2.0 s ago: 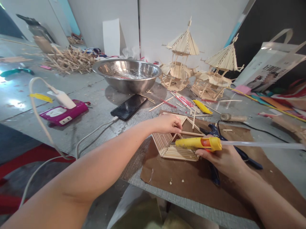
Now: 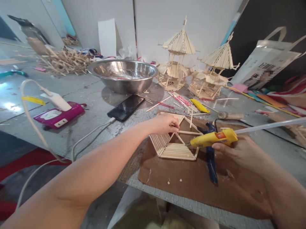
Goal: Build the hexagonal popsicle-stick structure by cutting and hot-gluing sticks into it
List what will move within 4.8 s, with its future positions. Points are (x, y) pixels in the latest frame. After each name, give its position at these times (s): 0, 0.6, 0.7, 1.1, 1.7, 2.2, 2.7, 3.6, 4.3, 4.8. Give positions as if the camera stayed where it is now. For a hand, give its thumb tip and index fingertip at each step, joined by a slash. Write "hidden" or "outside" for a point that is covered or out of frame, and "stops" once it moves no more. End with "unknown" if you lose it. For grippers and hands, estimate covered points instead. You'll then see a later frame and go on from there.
yellow hot glue gun: (215, 139) (261, 115) (260, 117) (243, 121) (239, 119) (241, 118) (244, 123) stops
left hand: (178, 131)/(179, 131) (175, 119)/(173, 119) (174, 118)/(172, 116) (175, 124)/(173, 114) (174, 123)/(173, 115) (179, 116)/(176, 117) (195, 122)/(188, 118) (191, 107)/(189, 106) (205, 101)/(204, 101) (209, 104)/(209, 105)
right hand: (213, 144)/(211, 146) (248, 119)/(253, 119) (250, 120)/(254, 121) (247, 123)/(263, 127) (246, 125)/(250, 125) (244, 122)/(241, 120) (228, 124)/(223, 123) (226, 124)/(220, 124) (226, 123)/(220, 123) (228, 122)/(221, 122)

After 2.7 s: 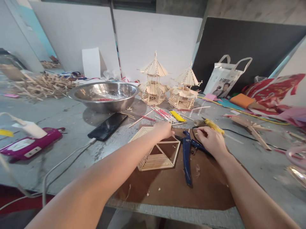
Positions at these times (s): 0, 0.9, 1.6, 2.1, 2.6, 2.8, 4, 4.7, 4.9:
thin wooden stick: (171, 125) hidden hidden hidden hidden hidden (166, 121) stops
thin wooden stick: (186, 117) (186, 117) (186, 117) (190, 116) (185, 105) (190, 107) (175, 133) stops
left hand: (175, 133)/(169, 130) (170, 120)/(169, 119) (182, 113)/(182, 113) (187, 115)/(188, 116) (185, 105)/(184, 106) (189, 109)/(184, 113) (184, 140)/(175, 147) stops
right hand: (199, 131)/(196, 131) (197, 132)/(194, 132) (197, 131)/(194, 132) (198, 130)/(194, 131) (197, 130)/(194, 127) (194, 131)/(193, 123) (183, 149)/(181, 145) stops

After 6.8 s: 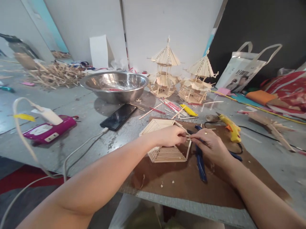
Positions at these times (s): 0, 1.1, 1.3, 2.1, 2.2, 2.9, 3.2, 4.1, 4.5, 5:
blue-handled cutter: (199, 149) (199, 149) (199, 149) (199, 149) (199, 149) (199, 149) (199, 149) (211, 125) (214, 108) (218, 109)
thin wooden stick: (188, 136) (182, 145) (182, 145) (179, 146) (179, 146) (181, 145) (187, 128) (182, 111) (183, 107) (191, 114)
left hand: (186, 141)/(183, 145) (177, 147)/(173, 146) (177, 147)/(172, 146) (173, 147)/(173, 149) (173, 147)/(173, 148) (174, 146)/(173, 146) (179, 134)/(177, 136) (180, 119)/(179, 123) (181, 117)/(178, 122) (183, 121)/(182, 125)
right hand: (194, 140)/(189, 139) (189, 144)/(187, 144) (189, 144)/(187, 144) (183, 147)/(180, 146) (183, 147)/(180, 146) (192, 139)/(189, 139) (196, 146)/(210, 157) (211, 130)/(209, 135) (229, 128)/(215, 131) (204, 139)/(201, 126)

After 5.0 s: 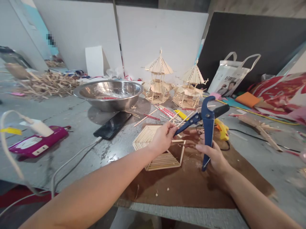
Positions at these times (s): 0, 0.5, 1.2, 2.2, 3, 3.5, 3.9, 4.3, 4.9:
blue-handled cutter: (207, 116) (209, 119) (204, 126) (188, 133) (188, 134) (188, 135) (187, 135) (187, 135) (191, 135)
thin wooden stick: (184, 120) (189, 125) (177, 112) (190, 123) (189, 123) (189, 123) (185, 125) (176, 132) (172, 132)
left hand: (177, 127)/(176, 131) (181, 131)/(181, 135) (175, 121)/(172, 127) (182, 130)/(181, 133) (181, 130)/(176, 135) (180, 130)/(176, 135) (179, 131)/(177, 137) (180, 132)/(178, 137) (176, 134)/(174, 136)
right hand: (197, 145)/(194, 132) (203, 138)/(195, 140) (194, 139)/(203, 123) (196, 147)/(190, 128) (196, 149)/(191, 133) (194, 147)/(192, 140) (194, 148)/(194, 145) (191, 146)/(193, 147) (191, 144)/(199, 142)

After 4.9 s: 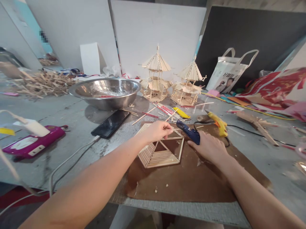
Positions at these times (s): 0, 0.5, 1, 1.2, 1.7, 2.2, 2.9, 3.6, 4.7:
thin wooden stick: (170, 129) (169, 131) (162, 149) stops
left hand: (174, 131)/(172, 134) (173, 134)/(165, 137) (165, 150)/(164, 152) stops
right hand: (189, 141)/(197, 138) (189, 141)/(196, 135) (188, 144)/(192, 137) (188, 145)/(192, 137) stops

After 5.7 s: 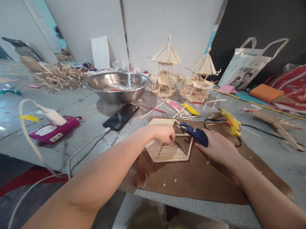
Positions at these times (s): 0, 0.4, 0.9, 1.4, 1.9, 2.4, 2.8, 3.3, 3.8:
blue-handled cutter: (197, 134) (197, 133) (196, 134) (195, 133) (197, 129) stops
thin wooden stick: (170, 146) (170, 146) (170, 146) (169, 146) (176, 131) (181, 122) stops
left hand: (172, 146)/(172, 147) (172, 146)/(172, 147) (172, 146)/(173, 147) (172, 146)/(172, 147) (179, 137)/(177, 138) (185, 125)/(183, 130) (185, 126)/(184, 130) (187, 126)/(185, 129) (188, 126)/(186, 128)
right hand: (197, 144)/(201, 136) (197, 143)/(200, 136) (196, 144)/(200, 135) (196, 144)/(200, 136) (198, 140)/(200, 129) (202, 138)/(202, 127) (202, 137)/(203, 126) (203, 138)/(203, 126) (204, 138)/(205, 128)

